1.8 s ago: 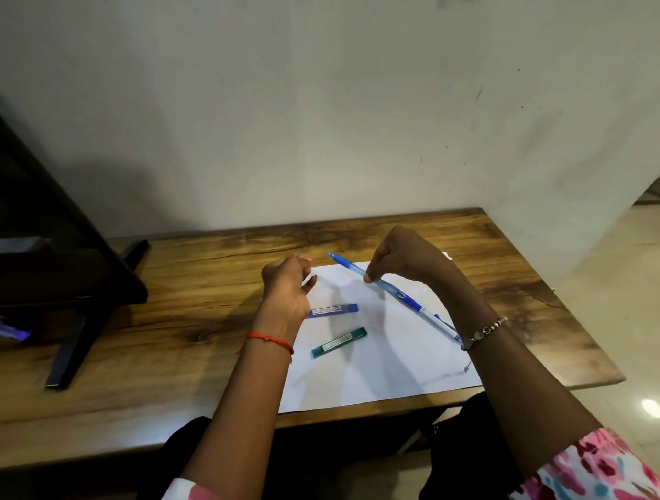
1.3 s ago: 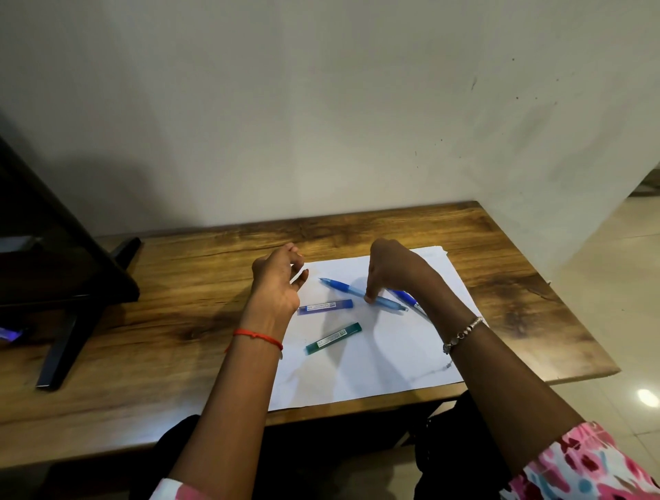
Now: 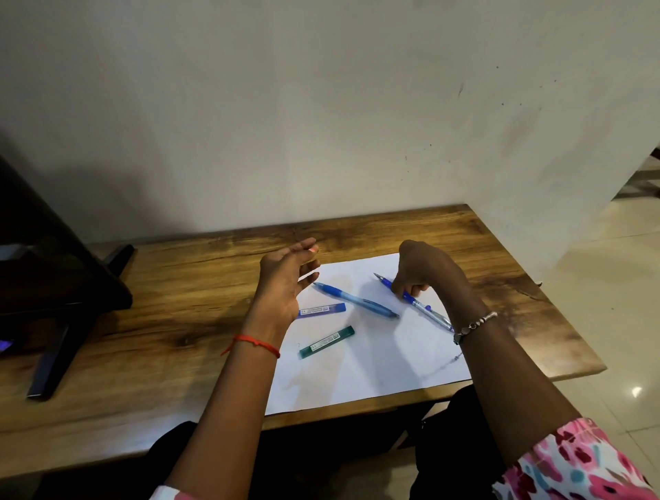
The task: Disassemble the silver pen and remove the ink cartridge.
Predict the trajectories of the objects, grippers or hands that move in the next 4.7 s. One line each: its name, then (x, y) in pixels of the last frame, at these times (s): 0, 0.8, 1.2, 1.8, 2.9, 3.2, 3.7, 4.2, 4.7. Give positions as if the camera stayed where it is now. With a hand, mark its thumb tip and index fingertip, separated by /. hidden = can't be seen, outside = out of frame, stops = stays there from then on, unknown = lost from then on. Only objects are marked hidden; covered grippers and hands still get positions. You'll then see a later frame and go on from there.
silver mechanical pencil with blue grip: (416, 303) (380, 247) (372, 250) (350, 230) (352, 233) (348, 234) (345, 240) (347, 248) (349, 247)
silver pencil end cap: (443, 322) (416, 237) (406, 236) (354, 203) (362, 204) (372, 214) (386, 228) (409, 217) (409, 247)
left hand: (316, 250)/(318, 241) (386, 259)/(385, 231) (378, 255)/(381, 237) (355, 232)/(358, 218) (353, 233)/(358, 242) (351, 234)/(358, 245) (347, 237)/(355, 250) (352, 244)/(358, 258) (350, 246)/(356, 261)
right hand: (397, 295)/(403, 276) (360, 249)/(364, 250) (355, 255)/(353, 262) (363, 224)/(356, 220) (358, 201)/(357, 205) (363, 192)/(360, 200) (362, 209)/(352, 215) (385, 197)/(382, 202) (407, 283)/(410, 272)

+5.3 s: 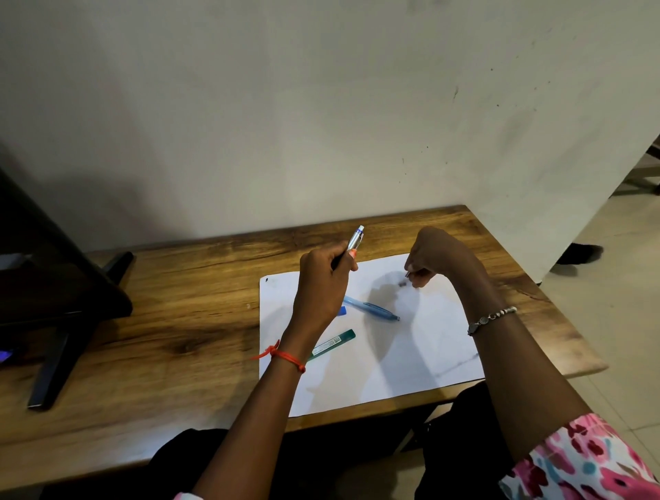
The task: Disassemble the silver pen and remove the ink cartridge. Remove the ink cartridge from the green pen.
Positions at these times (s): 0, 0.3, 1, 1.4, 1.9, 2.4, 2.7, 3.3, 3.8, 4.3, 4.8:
silver mechanical pencil with blue grip: (348, 252) (347, 250) (339, 271) (369, 282) (373, 287) stops
green lead refill case: (330, 343) (330, 343) (330, 343) (330, 343) (330, 343) (330, 343) (329, 345) (347, 297) (349, 277) (337, 264) (333, 252)
green refill case cap: (350, 334) (350, 334) (350, 334) (350, 334) (350, 334) (350, 334) (350, 334) (359, 274) (361, 251) (356, 260) hidden
left hand: (348, 249)/(356, 261) (349, 249)/(354, 260) (356, 270)/(358, 258) (315, 270)/(332, 245) (313, 272)/(321, 264) (336, 333)/(333, 328) (336, 340)/(330, 333) (351, 292)/(348, 294) (353, 275)/(353, 273) (343, 261)/(345, 253) (342, 251)/(339, 240)
right hand: (413, 271)/(412, 268) (415, 282)/(422, 272) (371, 270)/(366, 264) (402, 286)/(398, 279) (399, 287)/(395, 282) (421, 246)/(421, 245) (418, 245)/(418, 245) (356, 268)/(352, 270) (362, 241)/(359, 241) (363, 257)/(358, 259) (361, 261)/(354, 260)

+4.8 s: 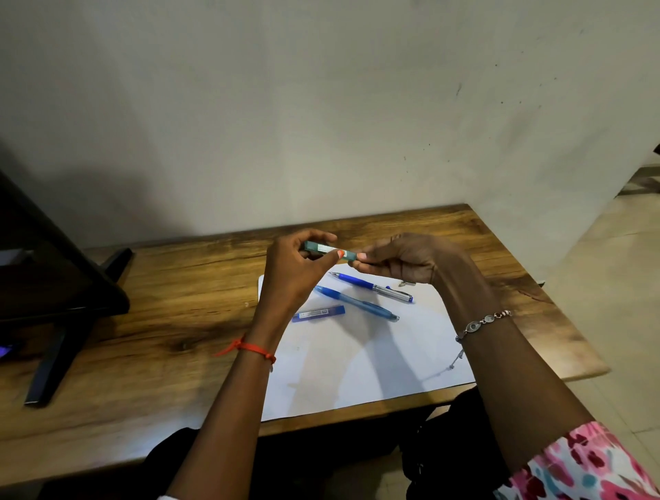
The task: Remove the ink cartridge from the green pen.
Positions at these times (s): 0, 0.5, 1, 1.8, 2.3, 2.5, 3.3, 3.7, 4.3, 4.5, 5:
green lead refill case: (330, 252) (338, 264) (342, 277) (344, 268) (343, 267) (346, 261) (334, 258) stops
green refill case cap: hidden hidden hidden hidden (392, 211) (388, 213) (375, 222) hidden hidden hidden hidden
left hand: (341, 250)/(337, 239) (341, 262)/(336, 255) (346, 279)/(343, 271) (347, 265)/(350, 259) (347, 263)/(349, 258) (349, 257)/(353, 248) (338, 235)/(345, 239) (336, 236)/(340, 235) stops
right hand: (360, 260)/(353, 259) (363, 258)/(357, 256) (366, 255)/(357, 255) (368, 224)/(360, 226) (365, 218)/(367, 211) (361, 219)/(363, 213) (347, 227)/(344, 224) (341, 231)/(346, 237) stops

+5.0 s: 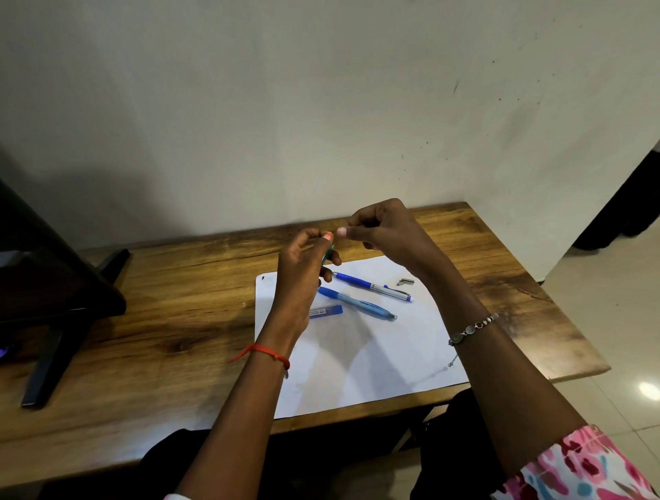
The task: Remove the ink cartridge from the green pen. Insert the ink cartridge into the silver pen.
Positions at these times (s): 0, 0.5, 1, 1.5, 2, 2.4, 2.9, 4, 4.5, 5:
silver mechanical pencil with blue grip: (371, 287) (371, 287) (371, 287) (371, 287) (371, 287) (371, 287) (371, 287) (371, 287) (373, 287) (363, 262)
green lead refill case: (326, 258) (323, 260) (326, 259) (318, 253) (325, 257) (327, 257) (327, 262) (346, 330) stops
thin pencil lead: hidden (359, 206) (351, 214) (333, 216) (338, 215) (342, 215) (348, 215) (357, 246) (396, 212) (394, 195)
green refill case cap: hidden hidden hidden hidden (336, 238) (338, 241) (342, 247) (366, 323) stops
left hand: (328, 233)/(333, 235) (320, 231)/(339, 234) (330, 232)/(338, 235) (315, 233)/(321, 236) (321, 234)/(325, 237) (322, 236)/(329, 237) (324, 232)/(330, 235) (344, 247)/(349, 252) (354, 287)/(369, 268) (349, 260)/(355, 254)
right hand: (337, 230)/(343, 237) (375, 189)/(373, 197) (363, 198)/(359, 203) (353, 223)/(348, 227) (332, 247)/(328, 237) (332, 251)/(328, 239) (337, 260)/(336, 249) (360, 234)/(358, 237) (393, 215)/(390, 221) (402, 190)/(397, 192)

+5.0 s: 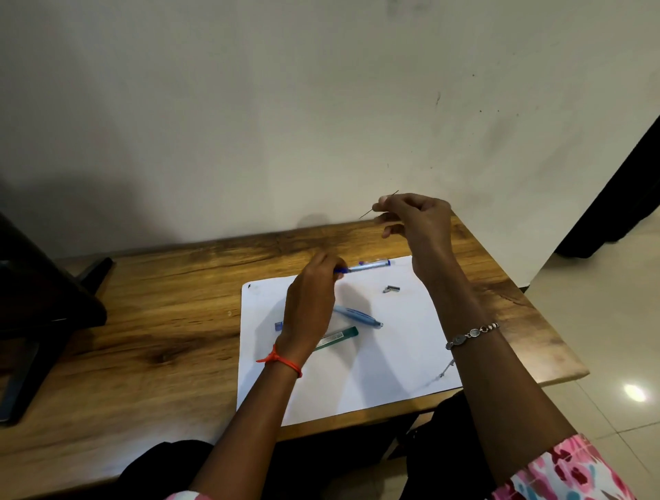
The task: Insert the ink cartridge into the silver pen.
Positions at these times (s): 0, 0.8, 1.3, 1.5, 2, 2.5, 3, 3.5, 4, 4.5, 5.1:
silver mechanical pencil with blue grip: (349, 270) (325, 241) (326, 242) (326, 243) (325, 243) (324, 242) (327, 245) (327, 245) (327, 246) (327, 249) (321, 242)
silver pencil end cap: (394, 289) (394, 289) (394, 289) (394, 289) (394, 289) (394, 289) (394, 289) (394, 289) (394, 289) (394, 289) (409, 305)
small pencil eraser plug: (386, 291) (386, 291) (386, 291) (386, 291) (386, 291) (385, 292) (355, 202) (353, 205) (353, 207) (356, 211) (346, 199)
thin pencil lead: (378, 204) (374, 191) (360, 199) hidden hidden hidden hidden hidden hidden hidden hidden
left hand: (335, 268)/(341, 262) (316, 249)/(317, 240) (318, 250)/(320, 241) (318, 251)/(319, 243) (319, 251)/(321, 244) (318, 249)/(320, 243) (321, 252)/(321, 245) (320, 252)/(322, 244) (320, 253)/(323, 245) (322, 254)/(325, 246) (317, 250)/(320, 242)
right hand: (386, 200)/(381, 201) (375, 190)/(374, 185) (357, 203)/(356, 193) (362, 194)/(355, 193) (389, 292)/(379, 281) (389, 291)/(386, 284) (362, 206)/(355, 193) (359, 211)/(353, 198) (356, 217)/(350, 208) (360, 218)/(351, 207) (396, 298)/(395, 279)

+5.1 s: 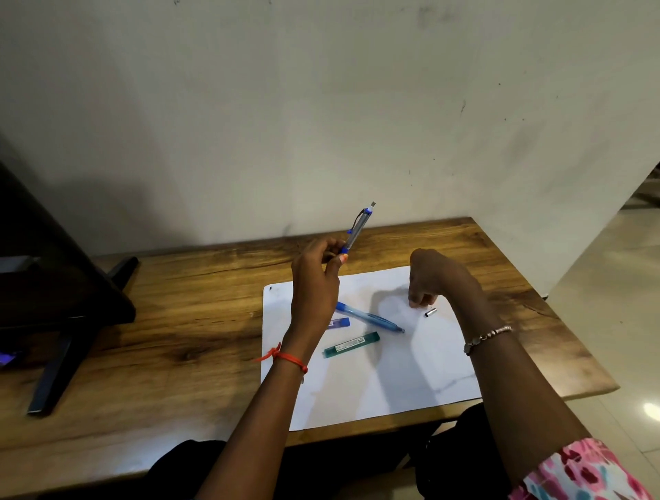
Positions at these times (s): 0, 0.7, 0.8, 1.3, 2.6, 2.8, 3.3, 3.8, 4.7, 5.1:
silver mechanical pencil with blue grip: (346, 246) (349, 247) (349, 246) (352, 248) (350, 251) (352, 253) (402, 223) (422, 225) stops
silver pencil end cap: (431, 311) (446, 329) (441, 323) (391, 199) (380, 214) (381, 216) (436, 174) (468, 182) (479, 188) (478, 191)
left hand: (341, 254)/(344, 246) (344, 254)/(347, 245) (344, 253)/(346, 246) (346, 257)/(348, 249) (342, 256)/(345, 248) (346, 258)/(349, 249) (354, 258)/(363, 257) (367, 272)/(380, 276) (364, 267)/(379, 272) (364, 266)/(379, 271)
right hand: (416, 304)/(417, 284) (433, 296)/(433, 304) (429, 308)/(429, 309) (392, 207)/(400, 183) (379, 217)/(380, 198) (380, 219)/(380, 199) (438, 170)/(416, 205) (459, 175)/(447, 206) (468, 182)/(451, 206) (470, 184)/(452, 206)

